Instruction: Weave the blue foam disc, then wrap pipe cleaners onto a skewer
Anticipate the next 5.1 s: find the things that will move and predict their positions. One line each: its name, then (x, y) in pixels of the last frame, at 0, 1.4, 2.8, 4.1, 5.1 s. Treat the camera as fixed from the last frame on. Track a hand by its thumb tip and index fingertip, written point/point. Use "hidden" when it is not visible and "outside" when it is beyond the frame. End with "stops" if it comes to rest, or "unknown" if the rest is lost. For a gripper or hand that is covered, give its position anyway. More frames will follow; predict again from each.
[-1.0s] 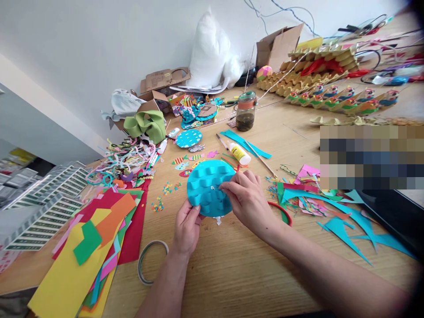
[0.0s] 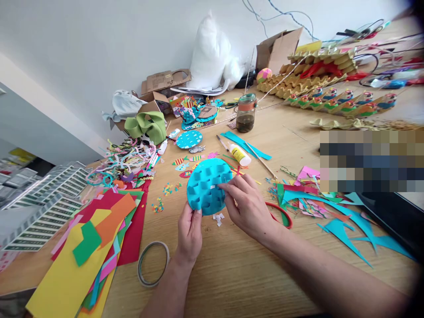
blue woven foam disc: (210, 186) (203, 185) (181, 183) (177, 182) (162, 183)
red-handled scissors: (279, 213) (279, 213) hidden (260, 216) (202, 200)
left hand: (202, 207)/(201, 195) (197, 204)/(198, 199) (178, 200)/(176, 196) (175, 200)/(173, 196) (162, 201)/(161, 195)
right hand: (226, 193)/(216, 189) (222, 195)/(220, 197) (223, 206)/(221, 209) (268, 213)/(272, 220) (209, 195)/(211, 196)

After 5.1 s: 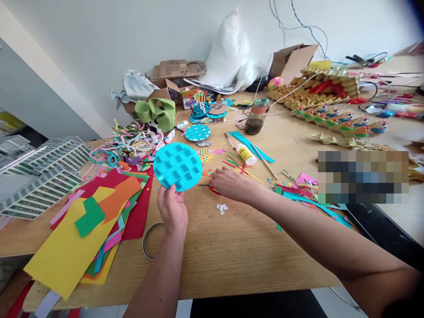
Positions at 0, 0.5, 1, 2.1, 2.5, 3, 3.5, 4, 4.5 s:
blue woven foam disc: (178, 167) (179, 167) (181, 167) (185, 167) (186, 167) (197, 170) (209, 175) (213, 177) (217, 177)
red-handled scissors: (214, 188) (224, 185) (224, 185) (224, 185) (224, 185) (224, 185) (224, 185) hidden hidden
pile of colorful foam scraps: (308, 196) (308, 196) (314, 196) (314, 196) (317, 200) (312, 192) (318, 201) stops
small white paper bits: (222, 208) (246, 213) (274, 217) (276, 214) hidden hidden hidden hidden hidden
left hand: (177, 184)/(175, 179) (177, 183)/(175, 179) (180, 184)/(178, 180) (184, 185)/(182, 177) (184, 184)/(183, 177) (190, 184)/(188, 182) (194, 186)/(195, 178) (199, 188)/(201, 182) (188, 187)/(199, 182)
right hand: (216, 185)/(217, 187) (218, 226)/(208, 216) (277, 230)/(269, 215) (289, 212)/(285, 209) (292, 242)/(279, 214) (292, 215)/(284, 207) (242, 173)/(236, 175) (238, 179)/(237, 186) (240, 178)/(240, 183)

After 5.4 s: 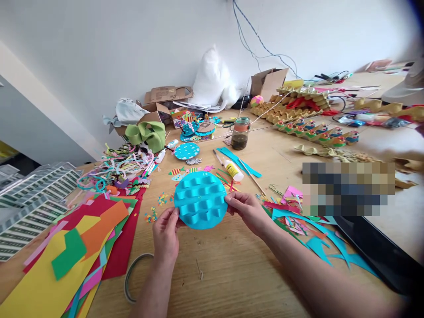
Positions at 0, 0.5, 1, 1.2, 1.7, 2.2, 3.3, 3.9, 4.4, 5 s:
left hand: (179, 210)/(180, 210) (178, 210)/(180, 210) (179, 210)/(182, 213) (178, 210)/(182, 213) (176, 210)/(182, 213) (178, 210)/(181, 212) (177, 210)/(182, 215) (178, 212)/(182, 219) (178, 211)/(183, 216) (178, 210)/(182, 213)

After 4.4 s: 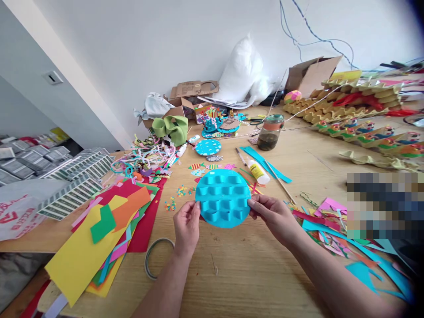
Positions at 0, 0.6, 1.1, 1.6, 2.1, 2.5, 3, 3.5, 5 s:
blue woven foam disc: (223, 198) (221, 198) (225, 196) (245, 177) (253, 168) (251, 193) (217, 148) (208, 146) (207, 147)
left hand: (198, 205)/(202, 210) (198, 203)/(201, 207) (200, 202)/(204, 205) (196, 199)/(202, 200) (184, 197)/(190, 197) (182, 197)/(187, 195) (184, 198)/(188, 196) (185, 199)/(190, 199) (174, 257)/(177, 245)
right hand: (248, 200)/(248, 209) (247, 201)/(249, 211) (251, 197)/(250, 207) (269, 185)/(270, 194) (276, 180)/(279, 187) (281, 197)/(284, 208) (234, 146)/(238, 152) (216, 143)/(218, 144) (217, 264)/(219, 273)

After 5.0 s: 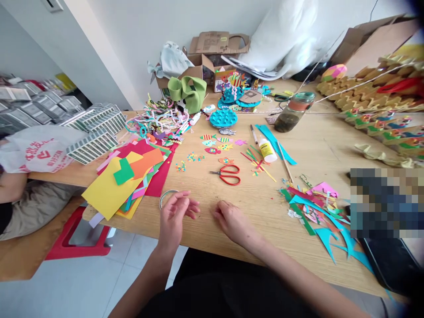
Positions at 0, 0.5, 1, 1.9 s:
left hand: (188, 199)/(190, 193) (225, 207)/(226, 214) (225, 200)/(223, 202) (246, 214)/(243, 202)
right hand: (217, 212)/(217, 218) (224, 209)/(227, 213) (239, 204)/(240, 211) (253, 194)/(253, 202)

